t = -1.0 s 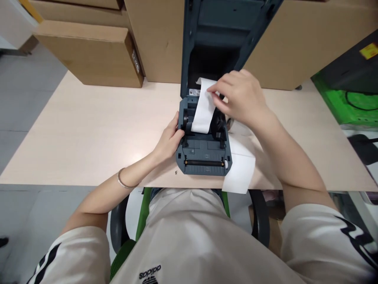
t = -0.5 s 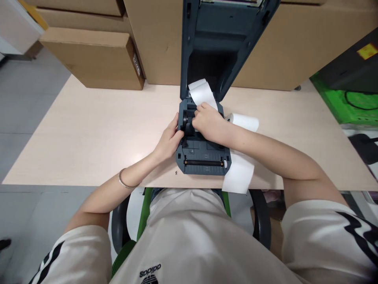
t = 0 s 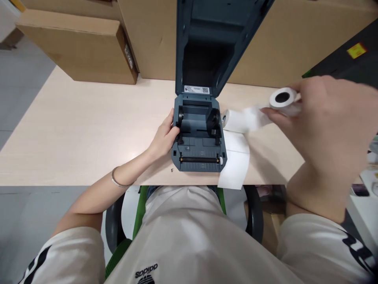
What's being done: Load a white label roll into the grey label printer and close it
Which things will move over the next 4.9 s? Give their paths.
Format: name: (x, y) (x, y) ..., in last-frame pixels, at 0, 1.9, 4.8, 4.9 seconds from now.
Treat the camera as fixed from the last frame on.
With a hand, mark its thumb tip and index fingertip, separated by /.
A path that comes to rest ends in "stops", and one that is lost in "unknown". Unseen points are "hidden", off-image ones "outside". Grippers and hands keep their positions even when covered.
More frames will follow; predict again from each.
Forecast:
thin white label roll: (285, 102) hidden (260, 122) (260, 122)
thick white label roll: (237, 121) hidden (200, 183) (200, 183)

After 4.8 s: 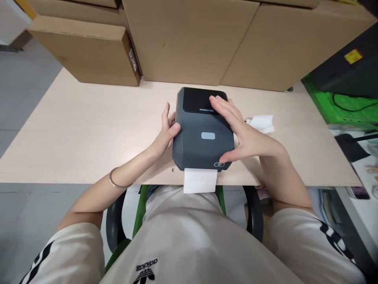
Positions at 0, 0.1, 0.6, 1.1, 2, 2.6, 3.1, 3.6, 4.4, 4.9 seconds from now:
thick white label roll: (200, 181) (200, 181) (200, 181) (200, 181) (200, 181) (200, 181) (200, 181) (200, 181) (251, 98) (226, 114)
right hand: (211, 164)/(202, 102) (209, 167)/(201, 105) (207, 168)/(196, 116) (211, 160)/(199, 133) (204, 170)/(205, 148) (206, 169)/(203, 150) unknown

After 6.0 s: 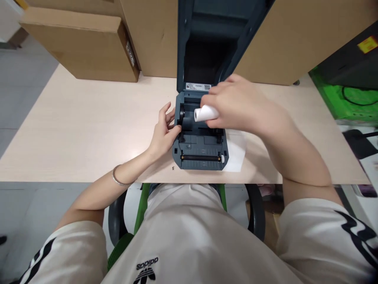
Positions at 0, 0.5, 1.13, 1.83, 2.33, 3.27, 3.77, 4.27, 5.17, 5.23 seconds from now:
thin white label roll: (206, 114) (200, 126) (196, 127) (198, 127) (197, 127) (197, 127) (198, 127) (197, 127) (206, 180) (207, 181)
left hand: (181, 127)/(171, 102) (180, 128)/(171, 103) (183, 126)/(173, 102) (186, 128)/(173, 105) (186, 127)/(175, 105) (189, 142)/(184, 111) (197, 208)/(203, 191) (203, 207)/(207, 207) (192, 191)/(202, 195) (190, 185)/(202, 185)
right hand: (208, 118)/(208, 112) (209, 128)/(207, 126) (185, 163)/(175, 162) (177, 173)/(168, 172) (168, 181)/(160, 177) (194, 176)/(195, 157) unknown

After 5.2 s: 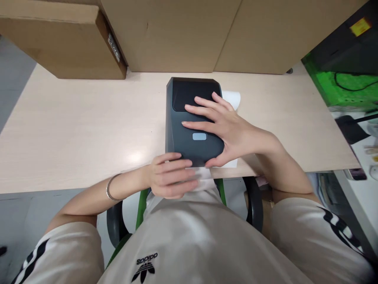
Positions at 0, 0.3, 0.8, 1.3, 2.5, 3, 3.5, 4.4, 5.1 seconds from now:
thin white label roll: (203, 178) (203, 178) (203, 178) (203, 178) (203, 178) (203, 178) (203, 178) (250, 106) (249, 113)
left hand: (186, 184)/(198, 183) (202, 178)/(207, 156) (199, 169)/(208, 156) (189, 166)/(205, 156) (154, 114)/(164, 108) (175, 125)/(168, 108) (179, 125)/(168, 107) (172, 124)/(177, 108) (169, 124)/(176, 108)
right hand: (202, 167)/(179, 126) (203, 169)/(180, 127) (197, 174)/(188, 128) (202, 165)/(192, 130) (215, 154)/(214, 137) unknown

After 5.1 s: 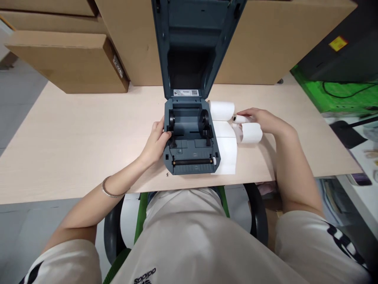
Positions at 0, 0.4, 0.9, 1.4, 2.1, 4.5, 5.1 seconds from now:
thick white label roll: (222, 110) (222, 110) (222, 110) (244, 114) (188, 115) (193, 185) (193, 185)
left hand: (168, 132)/(174, 118) (169, 132)/(173, 118) (169, 132)/(174, 117) (170, 132)/(174, 115) (168, 131)/(173, 115) (157, 117)/(165, 108) (173, 141)/(161, 107)
right hand: (238, 125)/(234, 119) (248, 120)/(240, 113) (220, 117)/(214, 102) (243, 128)/(236, 115) (193, 129)/(185, 114) (191, 166)/(176, 115) (193, 172)/(175, 123)

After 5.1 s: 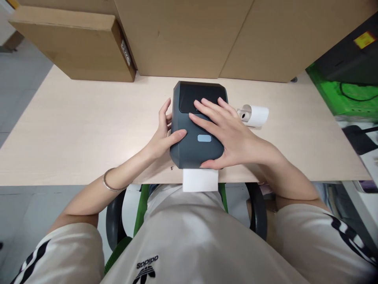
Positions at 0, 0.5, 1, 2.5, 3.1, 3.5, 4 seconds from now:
thick white label roll: (200, 180) (200, 180) (200, 180) (200, 180) (193, 115) (257, 86) (223, 102)
left hand: (180, 135)/(169, 98) (179, 133)/(166, 98) (170, 121)/(166, 100) (179, 126)/(172, 100) stops
right hand: (199, 167)/(184, 115) (206, 160)/(194, 117) (212, 162)/(200, 141) (211, 3)/(200, 12) (194, 132)/(189, 110) (255, 116)/(249, 71) (224, 115)/(217, 99)

